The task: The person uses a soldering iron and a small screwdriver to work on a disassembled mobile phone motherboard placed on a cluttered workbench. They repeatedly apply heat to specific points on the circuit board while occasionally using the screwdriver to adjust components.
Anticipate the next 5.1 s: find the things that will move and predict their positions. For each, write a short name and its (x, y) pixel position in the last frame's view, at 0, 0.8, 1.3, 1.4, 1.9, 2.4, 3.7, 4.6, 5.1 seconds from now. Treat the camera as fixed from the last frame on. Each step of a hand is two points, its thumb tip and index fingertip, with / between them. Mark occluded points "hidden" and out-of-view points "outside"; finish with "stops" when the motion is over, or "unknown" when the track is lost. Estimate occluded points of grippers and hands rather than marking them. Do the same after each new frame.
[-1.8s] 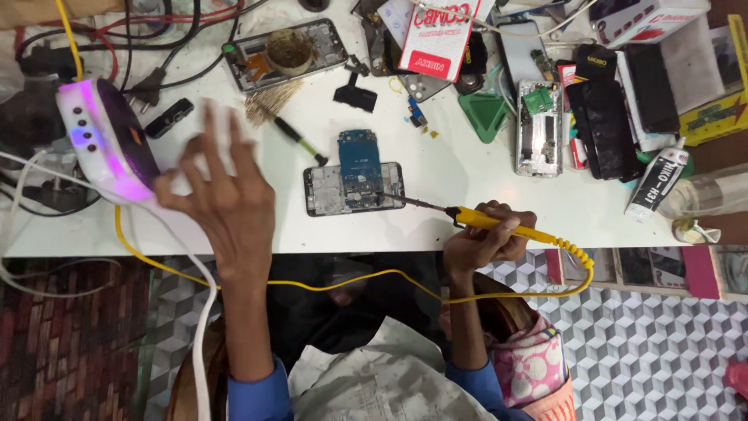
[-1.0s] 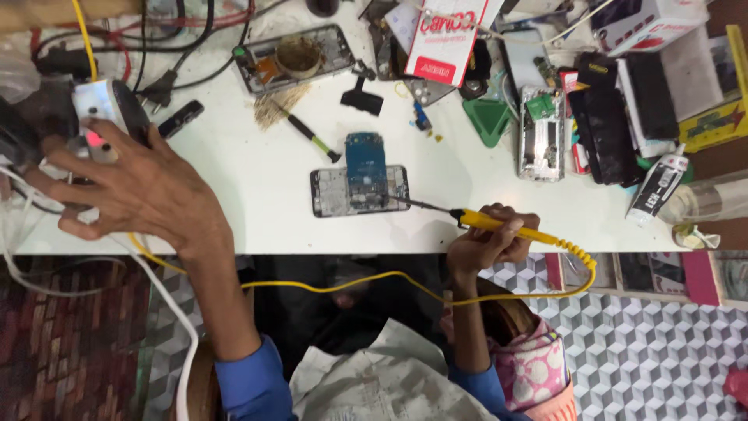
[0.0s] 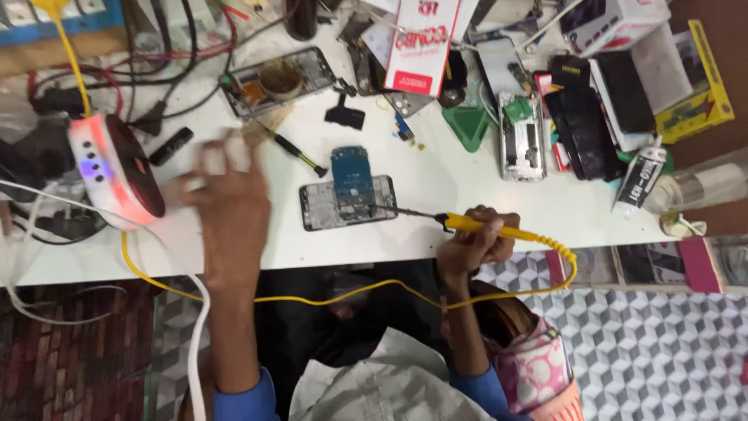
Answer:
small black and green screwdriver: (296, 152) (300, 157) (335, 157) (330, 162) (331, 168) (332, 177) (336, 187) (297, 177) (272, 171)
left hand: (246, 180)/(236, 141) (298, 164)/(298, 149) (342, 167)/(337, 144) (341, 167)/(335, 143) (343, 174)/(335, 141) (344, 181)/(335, 149) (347, 185)/(335, 154) (339, 184)/(333, 164) (279, 206)/(289, 182)

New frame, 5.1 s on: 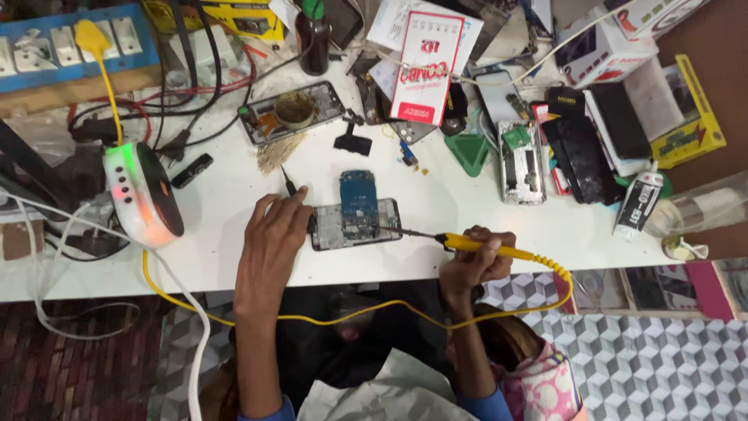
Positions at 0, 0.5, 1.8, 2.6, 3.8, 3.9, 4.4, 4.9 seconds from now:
small black and green screwdriver: (291, 188) (249, 192) (249, 192) (263, 176) (310, 188) (304, 196) (294, 210) (232, 207)
left hand: (291, 228)/(301, 206) (220, 177)/(148, 168) (183, 187)/(133, 200) (267, 194)/(244, 175) (285, 180)/(286, 165) (290, 184)/(291, 168) (295, 191)/(294, 179) (250, 185)/(234, 171)

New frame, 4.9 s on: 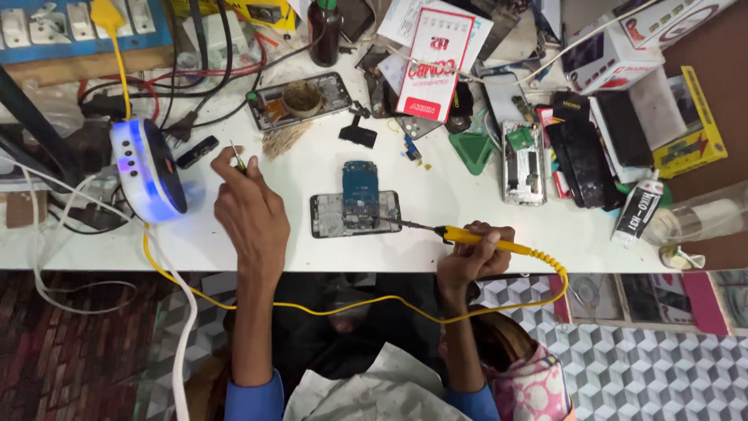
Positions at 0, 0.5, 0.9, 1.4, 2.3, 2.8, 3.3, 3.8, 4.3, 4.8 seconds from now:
small black and green screwdriver: (241, 165) (244, 166) (274, 185) (284, 190) hidden hidden (255, 193) (330, 168) (329, 157) (339, 149)
left hand: (256, 165)/(240, 151) (256, 176)/(255, 153) (279, 186)/(295, 188) (284, 202)/(293, 189) (186, 166)/(110, 149) (171, 181)/(132, 155) (262, 187)/(215, 160) (329, 181)/(322, 151) (314, 180)/(315, 129) (336, 164)/(337, 139)

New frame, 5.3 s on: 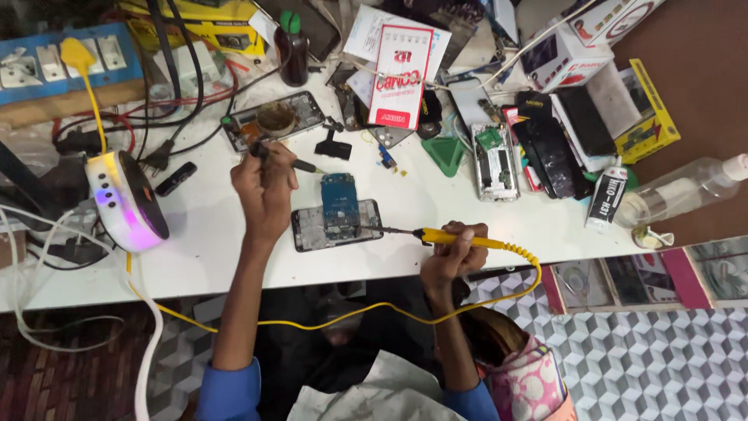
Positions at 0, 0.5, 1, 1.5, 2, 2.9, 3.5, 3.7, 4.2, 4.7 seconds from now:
yellow soldering iron: (438, 236) (434, 244) (432, 240) (434, 242) (434, 246) (426, 252) (432, 257) stops
small black and green screwdriver: (292, 161) (328, 168) (322, 171) (323, 169) (319, 167) (318, 168) (323, 183) (296, 193) (300, 194) (306, 219)
left hand: (287, 155)/(293, 160) (331, 164)/(341, 182) (327, 168)/(331, 184) (330, 172)/(333, 179) (328, 169)/(329, 160) (328, 173)/(329, 176) (331, 186)/(333, 186) (301, 184)/(302, 194) (311, 191)/(310, 195) (320, 211)/(312, 212)
right hand: (472, 231)/(455, 234) (466, 239)/(453, 242) (465, 235)/(451, 240) (472, 245)/(458, 244) (472, 247)/(463, 247) (447, 256)/(452, 254) (456, 254)/(455, 255) (459, 254)/(459, 255) (458, 257)/(457, 257) (465, 250)/(463, 252)

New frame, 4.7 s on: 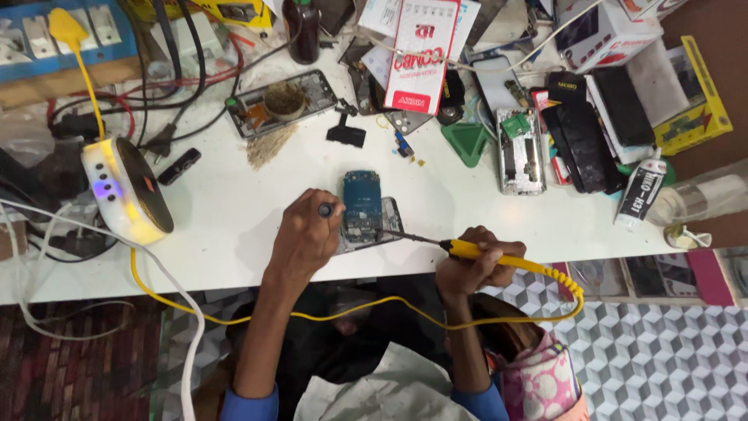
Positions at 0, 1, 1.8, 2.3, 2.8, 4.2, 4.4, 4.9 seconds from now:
small black and green screwdriver: (326, 212) (306, 258) (328, 220) (322, 198) (303, 184) stops
left hand: (341, 204)/(333, 205) (318, 249)/(314, 256) (338, 220)/(332, 219) (312, 225)/(334, 201) (286, 229)/(315, 194) (158, 194)/(117, 190) (156, 190)/(110, 181) (214, 187)/(139, 191)

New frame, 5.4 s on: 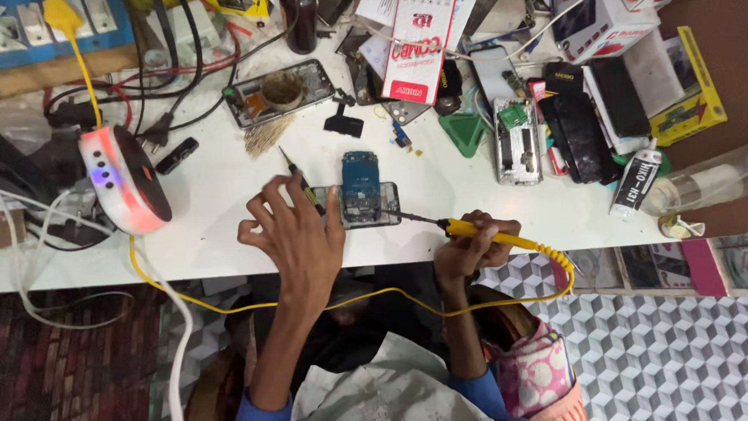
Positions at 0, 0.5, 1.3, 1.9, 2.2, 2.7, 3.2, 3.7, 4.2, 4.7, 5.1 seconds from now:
small black and green screwdriver: (300, 180) (303, 181) (304, 155) (338, 159) (331, 164) (328, 167) (327, 169) (330, 181) stops
left hand: (331, 198)/(296, 183) (307, 183)/(289, 181) (330, 159)/(314, 164) (350, 159)/(348, 179) (341, 156)/(341, 178) (338, 162)/(338, 184) (334, 158)/(336, 184) (342, 174)/(342, 194) stops

